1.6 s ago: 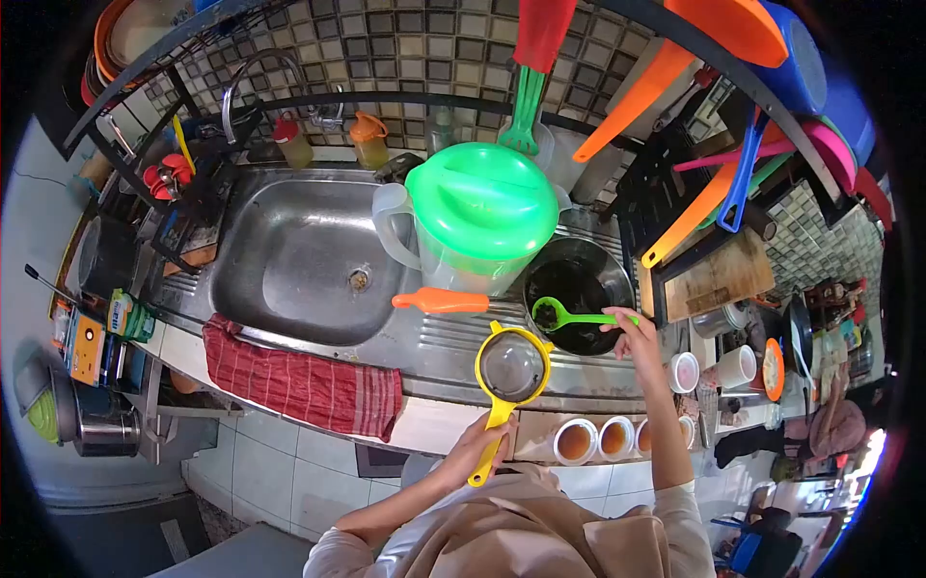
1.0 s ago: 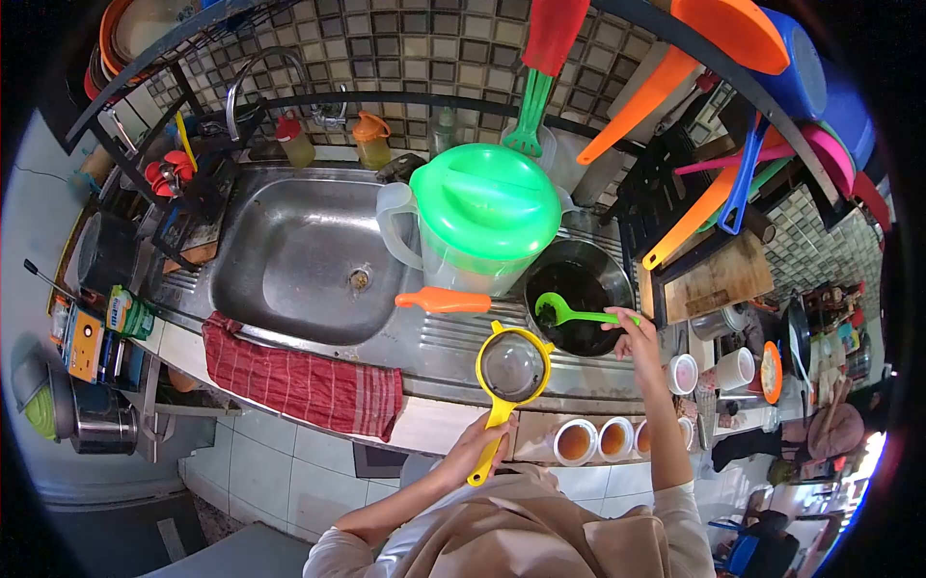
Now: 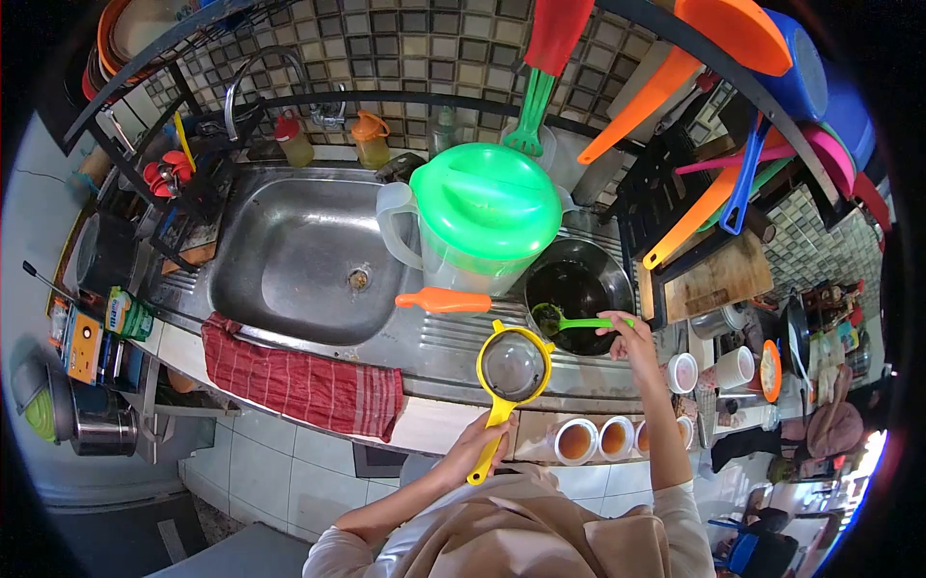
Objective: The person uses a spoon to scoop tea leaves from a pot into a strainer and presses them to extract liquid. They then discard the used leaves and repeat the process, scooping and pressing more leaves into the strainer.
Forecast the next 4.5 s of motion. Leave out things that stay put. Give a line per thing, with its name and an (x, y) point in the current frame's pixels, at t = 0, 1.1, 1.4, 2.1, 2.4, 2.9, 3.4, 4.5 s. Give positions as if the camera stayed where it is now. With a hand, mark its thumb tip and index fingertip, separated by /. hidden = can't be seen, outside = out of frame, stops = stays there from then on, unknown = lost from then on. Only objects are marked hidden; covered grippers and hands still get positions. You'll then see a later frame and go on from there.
green plastic spoon: (576, 322) (581, 312) (573, 317) (585, 323) (578, 325) (583, 320) (587, 318) (596, 316)
right hand: (616, 315)/(604, 315) (597, 320)/(593, 311) (606, 315)/(596, 313) (630, 319)/(616, 318) (619, 318)/(606, 320) (634, 316)/(620, 315) (636, 315)/(622, 315) (648, 310)/(633, 312)

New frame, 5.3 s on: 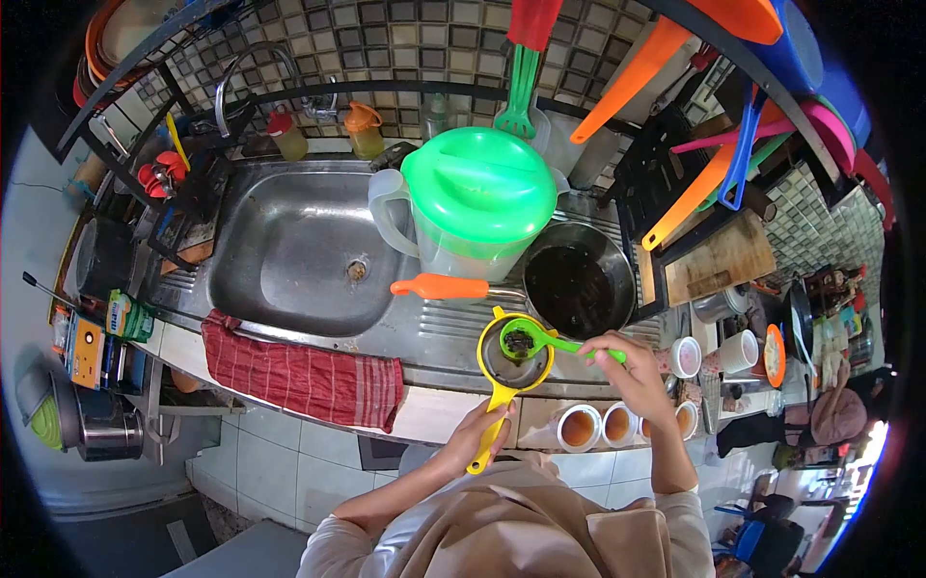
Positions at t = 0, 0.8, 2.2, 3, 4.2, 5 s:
green plastic spoon: (554, 342) (588, 297) (588, 306) (603, 303) (596, 297) (582, 316)
right hand: (601, 353)/(589, 350) (632, 344)/(621, 334) (638, 298)/(625, 301) (669, 291)/(653, 296) (629, 329)/(621, 320) (632, 305)/(615, 309)

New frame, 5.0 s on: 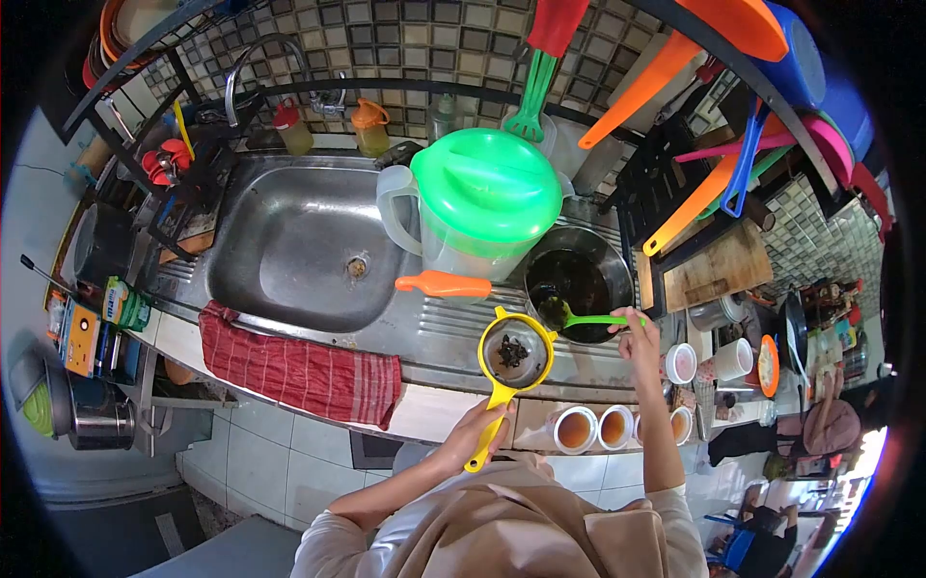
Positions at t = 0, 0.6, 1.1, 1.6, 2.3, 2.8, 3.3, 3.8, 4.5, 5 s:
green plastic spoon: (582, 319) (595, 311) (606, 306) (562, 340) (548, 342) (545, 351) (533, 348) (532, 349) (536, 360) (525, 341)
right hand: (631, 310)/(615, 314) (645, 303)/(629, 308) (666, 297)/(650, 302) (623, 325)/(606, 334) (574, 396)/(570, 378) (570, 384)/(570, 374) (557, 376)/(558, 370) (545, 418)/(549, 402) (556, 408)/(562, 395) (570, 319)/(578, 353)

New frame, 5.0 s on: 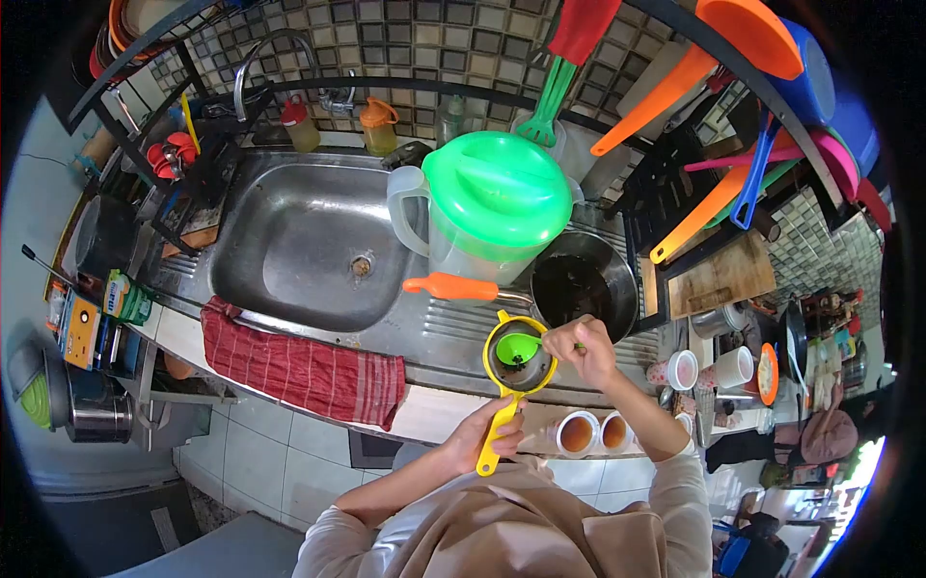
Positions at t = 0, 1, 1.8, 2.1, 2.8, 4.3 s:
right hand: (579, 325)/(585, 358) (553, 323)/(573, 343) (574, 332)/(575, 362) (568, 357)/(572, 378) (557, 389)/(560, 401) (540, 412)/(541, 417)

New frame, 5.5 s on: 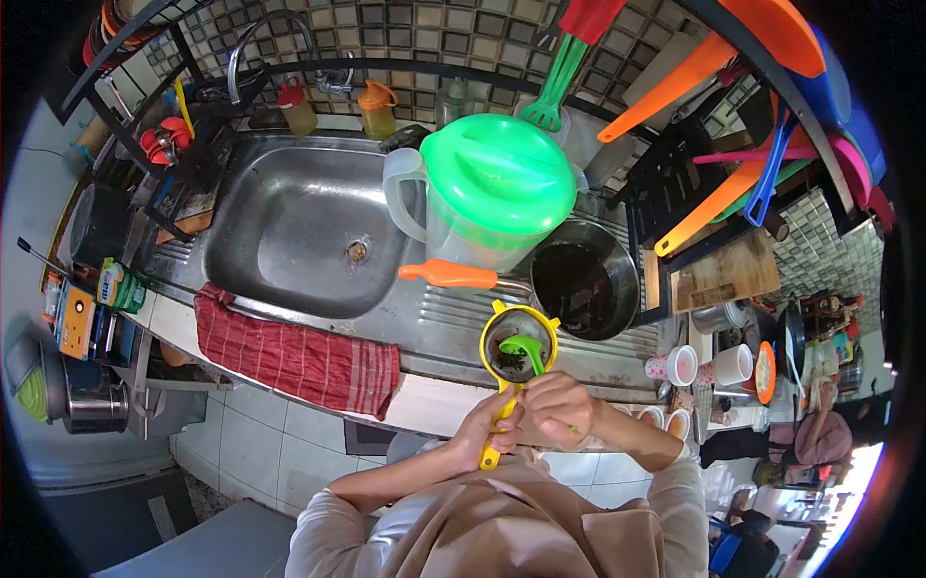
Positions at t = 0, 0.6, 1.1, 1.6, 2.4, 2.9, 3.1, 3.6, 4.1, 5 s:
green plastic spoon: (532, 355) (530, 367) (533, 352) (531, 348) (525, 336) (521, 334) (519, 335) (514, 337) (520, 338) (523, 343)
right hand: (540, 422)/(534, 424) (551, 423)/(549, 428) (543, 410)/(534, 414) (550, 402)/(541, 407) (559, 337)/(574, 349) (544, 321)/(555, 348) (545, 321)/(561, 349) (532, 338)/(546, 355) (545, 325)/(559, 347) (554, 334)/(566, 359)

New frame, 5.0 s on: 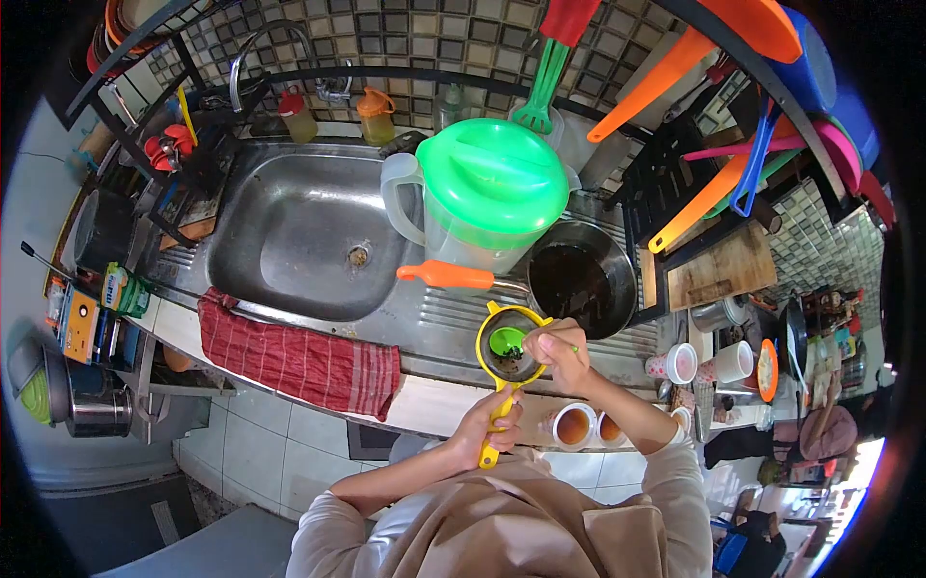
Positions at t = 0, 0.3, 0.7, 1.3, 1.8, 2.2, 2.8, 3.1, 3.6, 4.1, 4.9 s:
green plastic spoon: (518, 341) (522, 346) (525, 340) (524, 357) (511, 339) (515, 333) (517, 347) (527, 353) (532, 360) (527, 368) (511, 356)
right hand: (548, 330)/(561, 357) (548, 356)/(555, 371) (530, 396)/(525, 399) (533, 415)/(530, 418) (528, 329)/(547, 347) (537, 301)/(551, 334) (525, 309)/(537, 339) (546, 301)/(548, 337) (565, 298)/(558, 334) (545, 307)/(549, 339) (524, 313)/(534, 342)

